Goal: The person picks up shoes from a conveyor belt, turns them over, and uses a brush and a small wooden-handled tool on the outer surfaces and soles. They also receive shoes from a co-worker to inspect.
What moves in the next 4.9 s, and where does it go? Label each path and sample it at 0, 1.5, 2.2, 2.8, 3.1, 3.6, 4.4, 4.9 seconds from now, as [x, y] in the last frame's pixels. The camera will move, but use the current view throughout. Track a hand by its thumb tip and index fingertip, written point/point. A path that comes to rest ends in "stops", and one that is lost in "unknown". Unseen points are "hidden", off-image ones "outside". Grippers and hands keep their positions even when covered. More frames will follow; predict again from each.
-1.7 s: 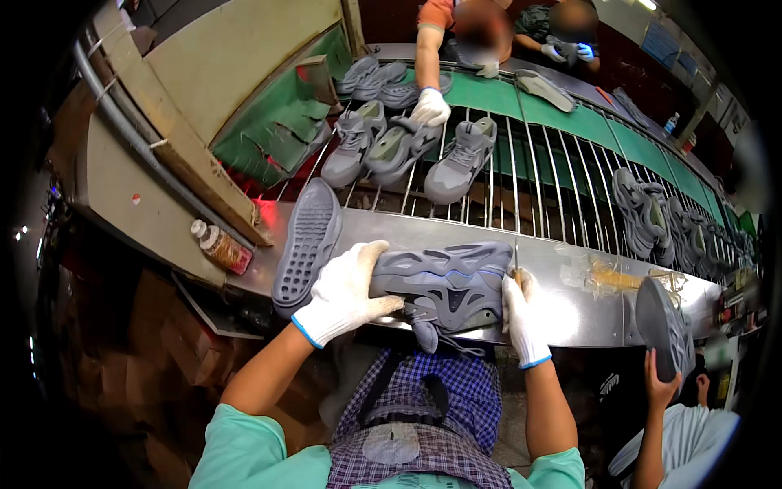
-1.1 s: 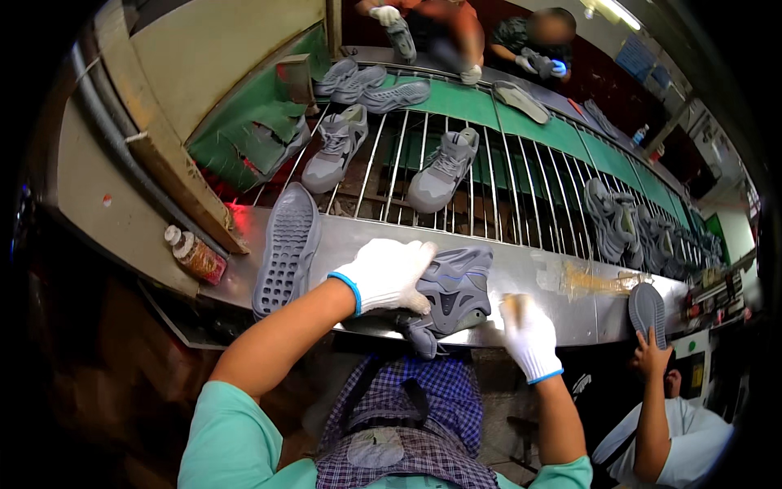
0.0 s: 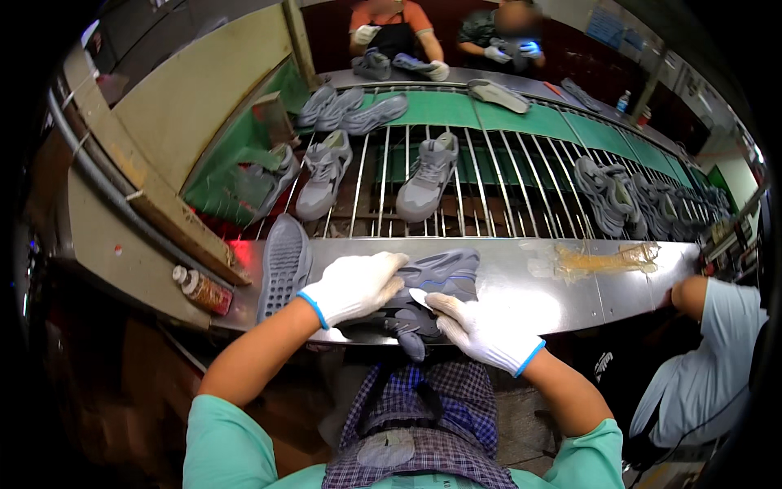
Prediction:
gray sneaker with sole: [428, 287] [423, 298] [392, 302] [408, 277] [408, 297] [399, 313] [457, 276] [519, 175]
small wooden-handled knife: [430, 303] [509, 296] [520, 300] [546, 288] stops
left hand: [402, 283]/[401, 259] [443, 306]/[435, 241] [415, 370]/[431, 343] [413, 331]/[415, 285] [444, 358]/[456, 335] [424, 377]/[439, 363] [398, 347]/[391, 310] [371, 310]/[363, 297]
right hand: [448, 323]/[443, 291] [492, 309]/[503, 293] [516, 313]/[524, 291] [462, 303]/[485, 259] [473, 313]/[483, 285] [411, 280]/[418, 279] [513, 293]/[485, 284] [460, 190]/[482, 171]

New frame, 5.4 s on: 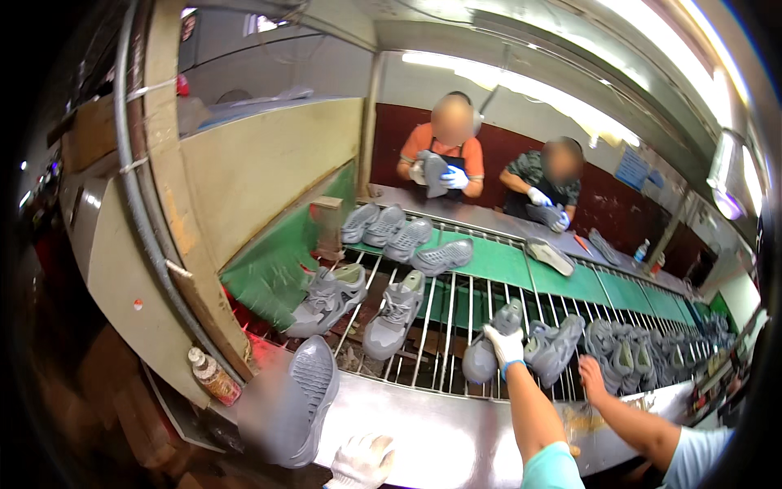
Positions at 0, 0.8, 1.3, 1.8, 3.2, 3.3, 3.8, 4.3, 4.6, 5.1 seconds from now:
gray laced sneaker upper: [491, 345] [484, 346] [422, 473] outside outside outside outside outside outside outside
gray rubber shoe sole: [303, 401] [303, 401] [303, 401] [303, 401] [368, 462] [380, 470] outside outside outside outside
left hand: [387, 457]/[386, 437] [389, 452]/[383, 438] outside/[388, 450] outside/[476, 486] [357, 413]/[371, 398] [371, 424]/[382, 406] outside/[456, 465] outside/[477, 484] outside/[467, 487] outside
right hand: [488, 328]/[512, 323] [486, 339]/[497, 336] [465, 461]/[477, 448] outside/[478, 485] outside/[522, 488] outside outside outside outside outside

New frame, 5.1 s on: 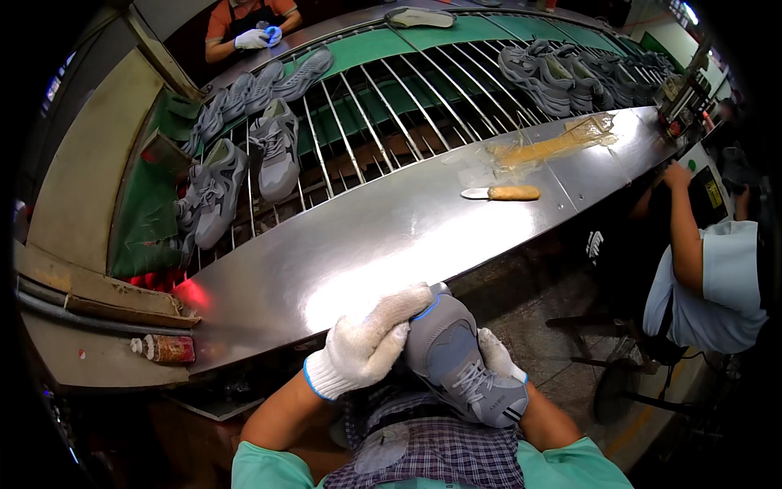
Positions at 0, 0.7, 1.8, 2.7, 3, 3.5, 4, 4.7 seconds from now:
gray laced sneaker upper: [462, 361] [483, 342] [477, 349] [385, 360] [346, 376] [366, 381] [367, 375] [366, 383]
gray rubber shoe sole: [434, 295] [455, 307] [449, 303] [337, 345] [380, 322] [382, 317] [414, 341] [430, 374]
left hand: [393, 328]/[420, 293] [436, 342]/[440, 301] [440, 364]/[444, 321] [300, 316]/[345, 265] [296, 282]/[318, 271] [316, 289]/[338, 281] [326, 275]/[342, 277] [349, 272]/[347, 277]
right hand: [472, 325]/[442, 330] [506, 314]/[463, 313] [507, 314]/[471, 311] [442, 301]/[397, 317] [389, 395]/[394, 347] [407, 344]/[380, 310] [382, 320]/[377, 274] [385, 328]/[376, 273]

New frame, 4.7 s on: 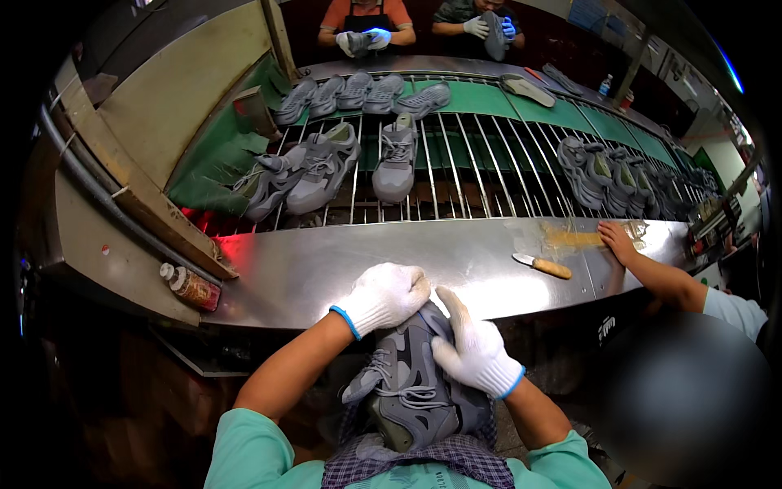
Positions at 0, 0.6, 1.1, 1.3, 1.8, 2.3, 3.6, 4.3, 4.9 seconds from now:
gray laced sneaker upper: [409, 379] [402, 374] [404, 380] [399, 390] [400, 387] [393, 384] [384, 383] [386, 381] [374, 382]
gray rubber shoe sole: [464, 385] [437, 336] [454, 368] [453, 391] [448, 367] [430, 353] [419, 354] [423, 355] [408, 341]
small wooden-handled knife: [542, 265] [542, 265] [542, 265] [542, 265] [542, 265] [529, 257] [444, 367] [442, 366] [424, 358]
left hand: [426, 284]/[416, 289] [387, 270]/[400, 275] [364, 274]/[382, 260] [359, 288]/[375, 273] [379, 321]/[388, 284] [385, 373]/[390, 301] [384, 367]/[381, 300] [393, 363]/[386, 302] [376, 363]/[373, 301]
right hand: [441, 338]/[446, 292] [447, 374]/[432, 335] [398, 291]/[410, 288] [419, 338]/[432, 325] [465, 331]/[455, 309] [544, 272]/[544, 262] [453, 397]/[454, 354] [454, 400]/[456, 365] [426, 377]/[422, 343]

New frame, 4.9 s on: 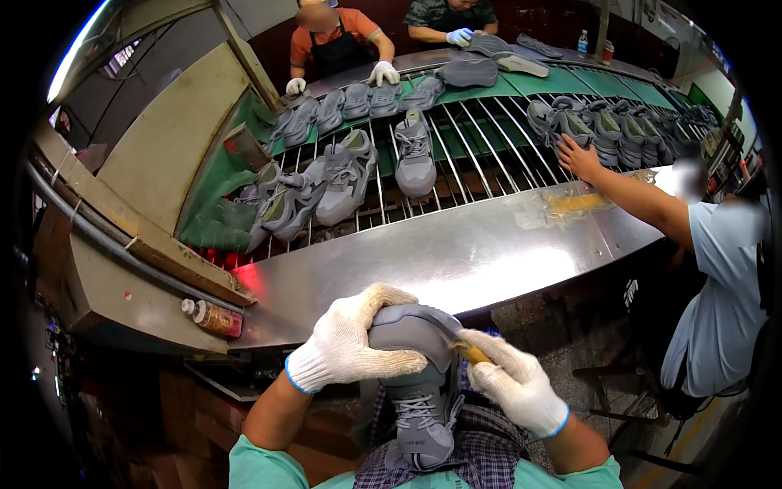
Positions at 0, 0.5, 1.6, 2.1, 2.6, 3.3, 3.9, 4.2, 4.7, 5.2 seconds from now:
gray laced sneaker upper: [419, 385] [409, 391] [434, 389] [452, 369] [417, 382] [463, 350] [462, 350] [462, 351] [444, 317] [414, 215]
gray rubber shoe sole: [450, 336] [439, 343] [455, 331] [483, 357] [489, 384] [496, 394] [485, 387] [480, 382] [506, 316] [457, 197]
small wooden-handled knife: [469, 351] [464, 362] [524, 239] stops
left hand: [419, 365]/[406, 301] [400, 380]/[406, 308] [362, 368]/[409, 362] [444, 393]/[442, 334] [407, 378]/[406, 340] [480, 425]/[456, 387] [472, 412]/[441, 389] [463, 415]/[430, 369] [430, 366]/[402, 284] [425, 224]/[371, 162]
right hand: [474, 371]/[465, 336] [467, 377]/[464, 332] [437, 416]/[444, 318] [490, 323]/[470, 311] [521, 373]/[510, 368] [489, 425]/[493, 371] [480, 420]/[494, 355] [477, 416]/[488, 349] [473, 337]/[457, 299] [412, 138]/[421, 133]

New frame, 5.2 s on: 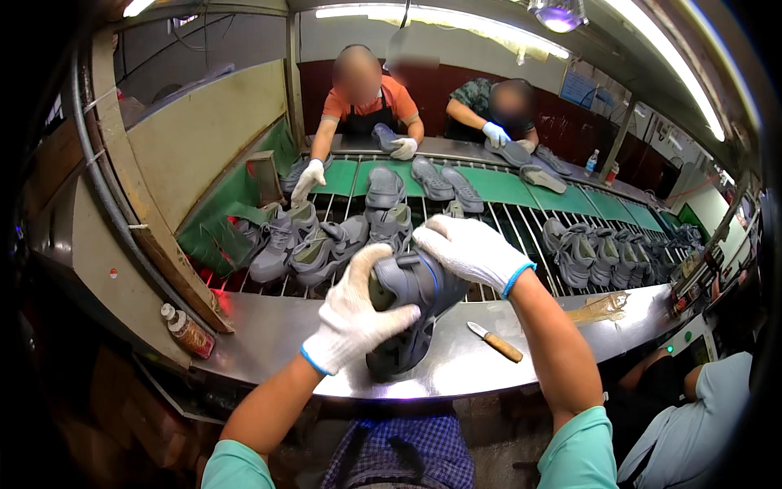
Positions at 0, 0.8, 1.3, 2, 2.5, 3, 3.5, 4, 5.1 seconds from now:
gray laced sneaker upper: [403, 306] [342, 291] [453, 376] [397, 350] [375, 345] [370, 339] [362, 350] [371, 348] [369, 415]
gray rubber shoe sole: [442, 300] [377, 284] [472, 343] [412, 328] [392, 323] [383, 318] [378, 326] [399, 329] [412, 409]
left hand: [412, 316]/[382, 252] [345, 277]/[304, 241] [457, 427]/[458, 373] [432, 405]/[446, 383] [398, 367]/[382, 355] [389, 367]/[382, 363] [371, 368]/[321, 322] [365, 344]/[353, 334] [374, 333]/[378, 332]
right hand: [421, 242]/[426, 235] [390, 336]/[403, 316] [494, 374]/[517, 332] [461, 338]/[459, 336] [421, 339]/[427, 327] [414, 336]/[420, 322] [403, 339]/[411, 324] [415, 328]/[416, 325] [406, 407]/[409, 396]

